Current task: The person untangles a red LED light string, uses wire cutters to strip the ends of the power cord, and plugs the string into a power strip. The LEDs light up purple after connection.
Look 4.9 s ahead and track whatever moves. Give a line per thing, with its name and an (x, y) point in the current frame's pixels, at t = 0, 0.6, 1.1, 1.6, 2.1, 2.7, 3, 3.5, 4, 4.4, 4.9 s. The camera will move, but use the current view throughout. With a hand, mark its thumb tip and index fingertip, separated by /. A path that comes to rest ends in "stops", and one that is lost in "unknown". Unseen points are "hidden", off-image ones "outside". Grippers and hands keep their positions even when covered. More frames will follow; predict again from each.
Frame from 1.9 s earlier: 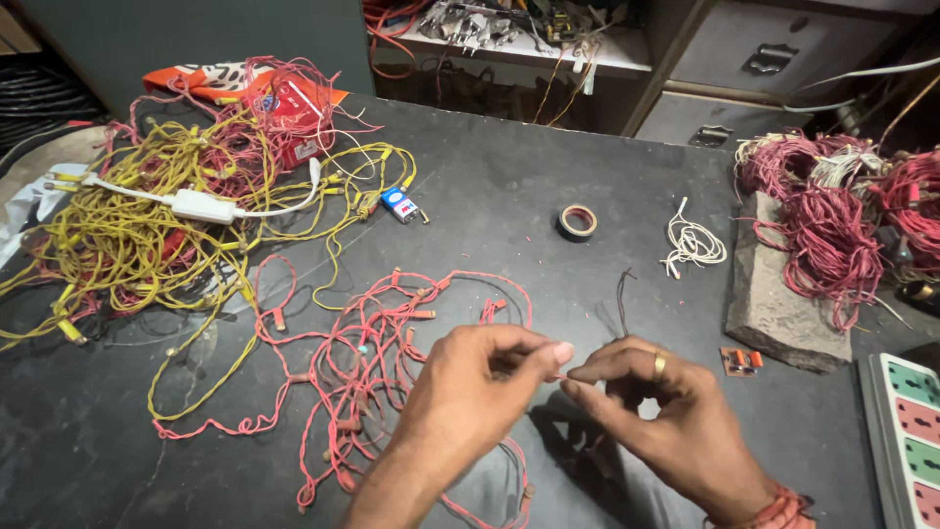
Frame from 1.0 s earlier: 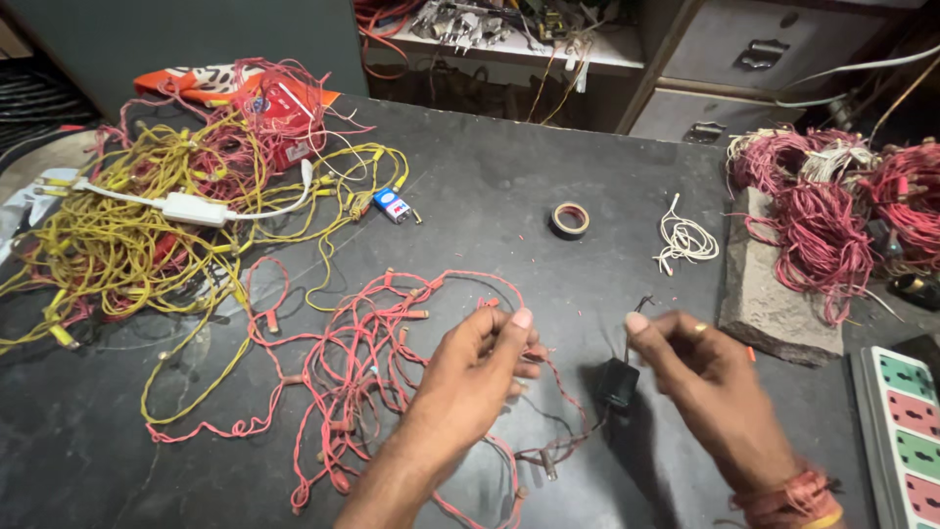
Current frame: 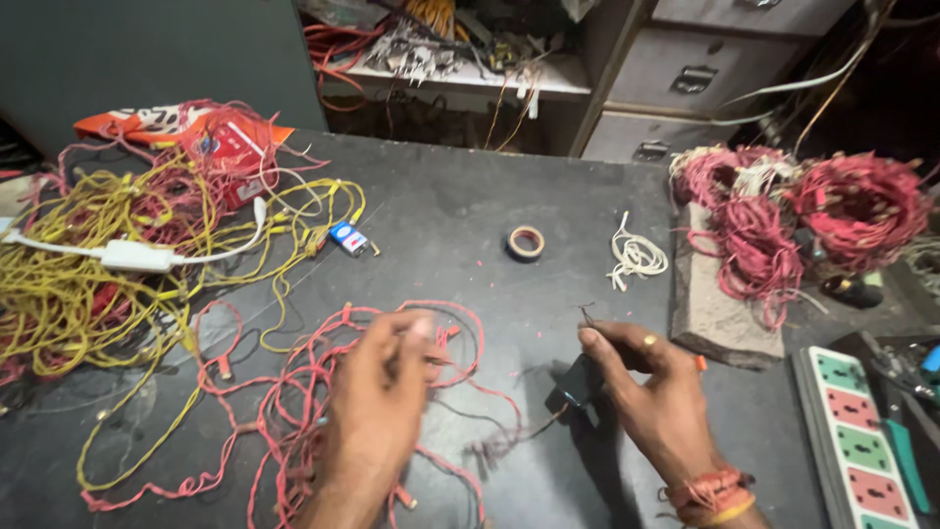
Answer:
green-handled wire cutters: (902, 445) (902, 445) (902, 445) (902, 445) (902, 445) (902, 445) (902, 445) (902, 445) (781, 426) (702, 414) (685, 414)
left hand: (424, 334)/(426, 322) (537, 379)/(530, 330) (542, 375)/(545, 367) (551, 378)/(547, 386) (543, 393)/(540, 365) (540, 385)/(541, 362) (534, 378)/(531, 357) (537, 371)/(531, 353) (528, 367)/(525, 357) (525, 360)/(528, 363) (526, 361)/(535, 365)
right hand: (592, 344)/(594, 333) (551, 389)/(538, 375) (596, 367)/(564, 345) (580, 359)/(574, 371) (572, 371)/(564, 363) (630, 334)/(626, 372) (692, 325)/(694, 309) (898, 418)/(937, 380) unknown

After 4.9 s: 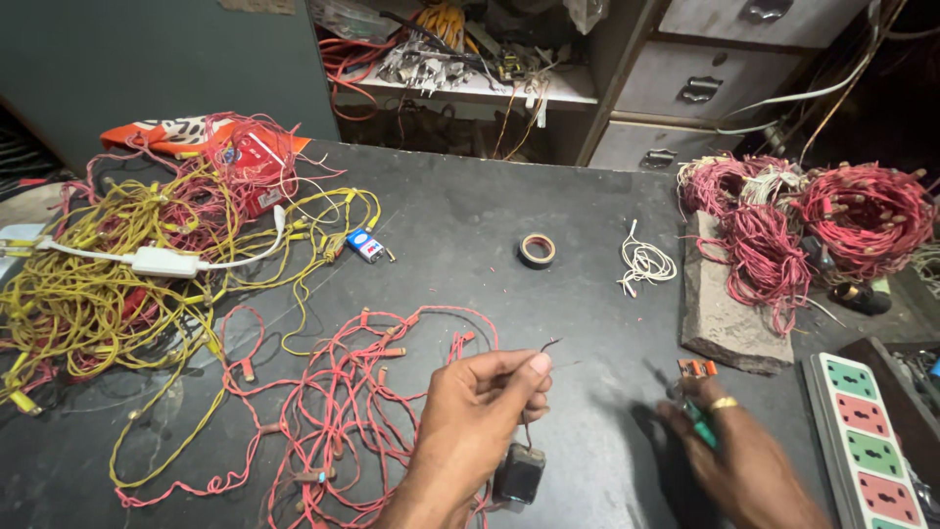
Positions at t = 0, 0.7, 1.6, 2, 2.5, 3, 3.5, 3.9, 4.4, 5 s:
green-handled wire cutters: (696, 417) (636, 360) (645, 362) (641, 370) (639, 363) (610, 402) (652, 385) (629, 393) (586, 406) (585, 399)
left hand: (540, 365)/(548, 369) (560, 381)/(553, 376) (537, 365)/(536, 352) (558, 378)/(566, 374) (561, 375)/(566, 382) (560, 389)/(552, 379) (551, 390)/(547, 381) (552, 391)/(546, 384) (525, 355)/(528, 365) (542, 365)/(541, 375)
right hand: (660, 416)/(675, 394) (595, 357)/(582, 366) (606, 360)/(582, 358) (590, 373)/(587, 368) (595, 375)/(585, 356) (582, 405)/(581, 373) (616, 394)/(612, 367) (603, 396)/(604, 373) (589, 430)/(581, 347) (582, 424)/(587, 360)

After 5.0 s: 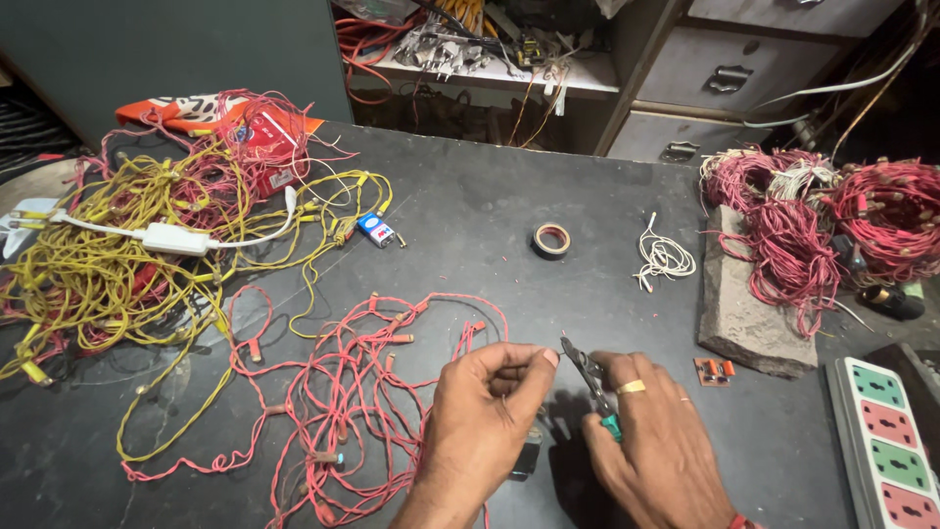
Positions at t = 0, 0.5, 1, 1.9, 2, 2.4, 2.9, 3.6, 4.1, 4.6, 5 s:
green-handled wire cutters: (596, 394) (598, 397) (604, 394) (600, 405) (601, 407) (615, 390) (633, 374) (655, 372) (647, 420) (650, 369) (664, 357)
left hand: (552, 358)/(550, 368) (551, 355)/(550, 366) (553, 359)/(548, 371) (547, 359)/(549, 368) (547, 357)/(549, 366) (548, 354)/(548, 367) (554, 367)/(549, 377) (562, 375)/(558, 382) (561, 379)/(559, 384) (582, 395)/(570, 360) (568, 363)/(566, 364)
right hand: (591, 420)/(599, 354) (592, 426)/(585, 359) (591, 415)/(603, 378) (594, 427)/(592, 374) (592, 423)/(597, 383) (606, 407)/(618, 368) (584, 382)/(584, 365) (608, 369)/(603, 361) (575, 430)/(581, 397) (598, 378)/(590, 372) (609, 360)/(604, 359)

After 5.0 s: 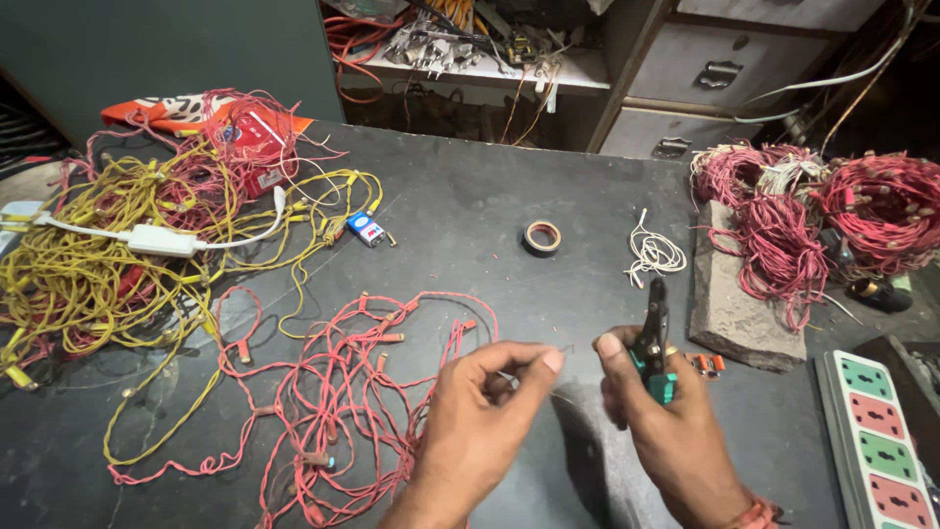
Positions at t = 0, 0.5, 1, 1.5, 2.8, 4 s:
green-handled wire cutters: (655, 353) (582, 389) (580, 391) (610, 373) (576, 393) (569, 394)
left hand: (558, 360)/(557, 361) (538, 349)/(543, 348) (543, 359)/(540, 351) (544, 354)/(542, 344) (532, 345)/(538, 343) (534, 352)/(536, 351)
right hand: (601, 356)/(596, 356) (570, 413)/(558, 345) (579, 415)/(558, 345) (598, 392)/(586, 358) (571, 410)/(570, 355) (566, 424)/(586, 360)

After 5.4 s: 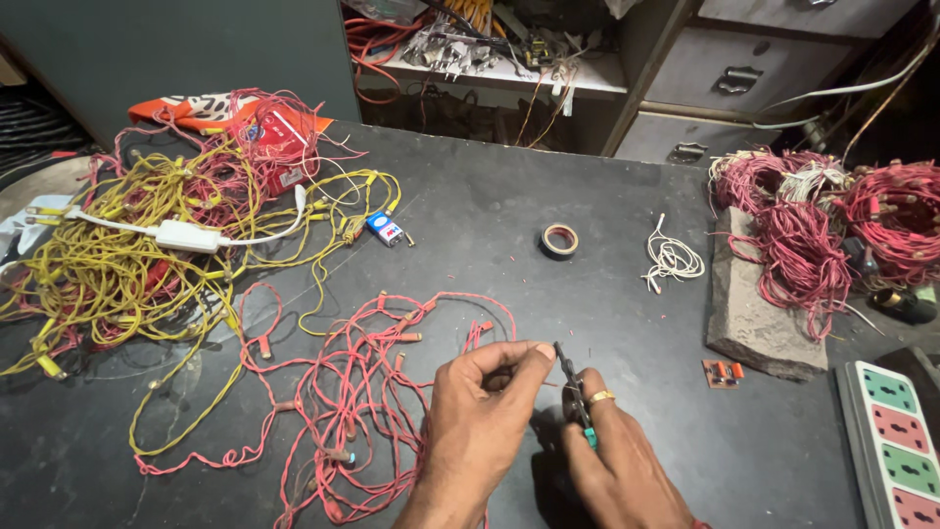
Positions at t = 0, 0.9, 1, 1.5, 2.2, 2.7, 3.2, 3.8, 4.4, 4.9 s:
red LED light string with black adapter: (376, 394) (374, 392) (374, 391) (375, 392) (374, 393) (376, 392) (384, 383) (434, 366) (454, 352) (465, 339)
green-handled wire cutters: (577, 403) (664, 371) (692, 375) hidden hidden hidden outside stops
left hand: (543, 352)/(548, 357) (536, 345)/(541, 348) (539, 348)/(541, 348) (576, 376)/(571, 359) (583, 359)/(586, 352) (573, 356)/(584, 343) (591, 356)/(587, 344) (832, 392)/(813, 370) (811, 389)/(808, 381) (822, 399)/(812, 385)
right hand: (571, 439)/(577, 386) (653, 387)/(680, 364) (680, 381)/(709, 361) (857, 409)/(897, 414) (655, 445)/(658, 411) (570, 414)/(576, 385) (667, 370)/(649, 353) (904, 471)/(894, 462) (878, 455)/(876, 457) (882, 459)/(884, 467)

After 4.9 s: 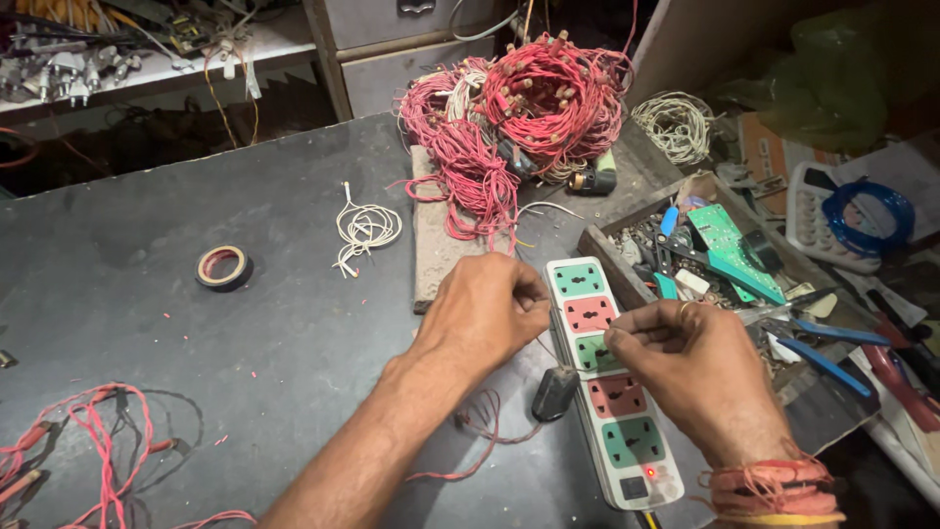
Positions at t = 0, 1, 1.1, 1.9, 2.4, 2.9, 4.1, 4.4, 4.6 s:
red LED light string with black adapter: (81, 463) (102, 447) (102, 447) (103, 446) (98, 438) stops
left hand: (543, 309)/(538, 296) (553, 301)/(556, 290) (553, 300)/(556, 287) (550, 279)/(553, 276) (531, 292)/(523, 291) (549, 300)/(541, 294) (531, 290)/(544, 288) (540, 294)/(548, 289) (545, 289)/(550, 285)
right hand: (611, 337)/(621, 341) (618, 340)/(619, 338) (616, 339)/(619, 338) (624, 330)/(622, 323) (581, 304)/(579, 317) (589, 309)/(587, 315) (563, 324)/(562, 326) (560, 324)/(559, 326) (564, 319)/(559, 334)

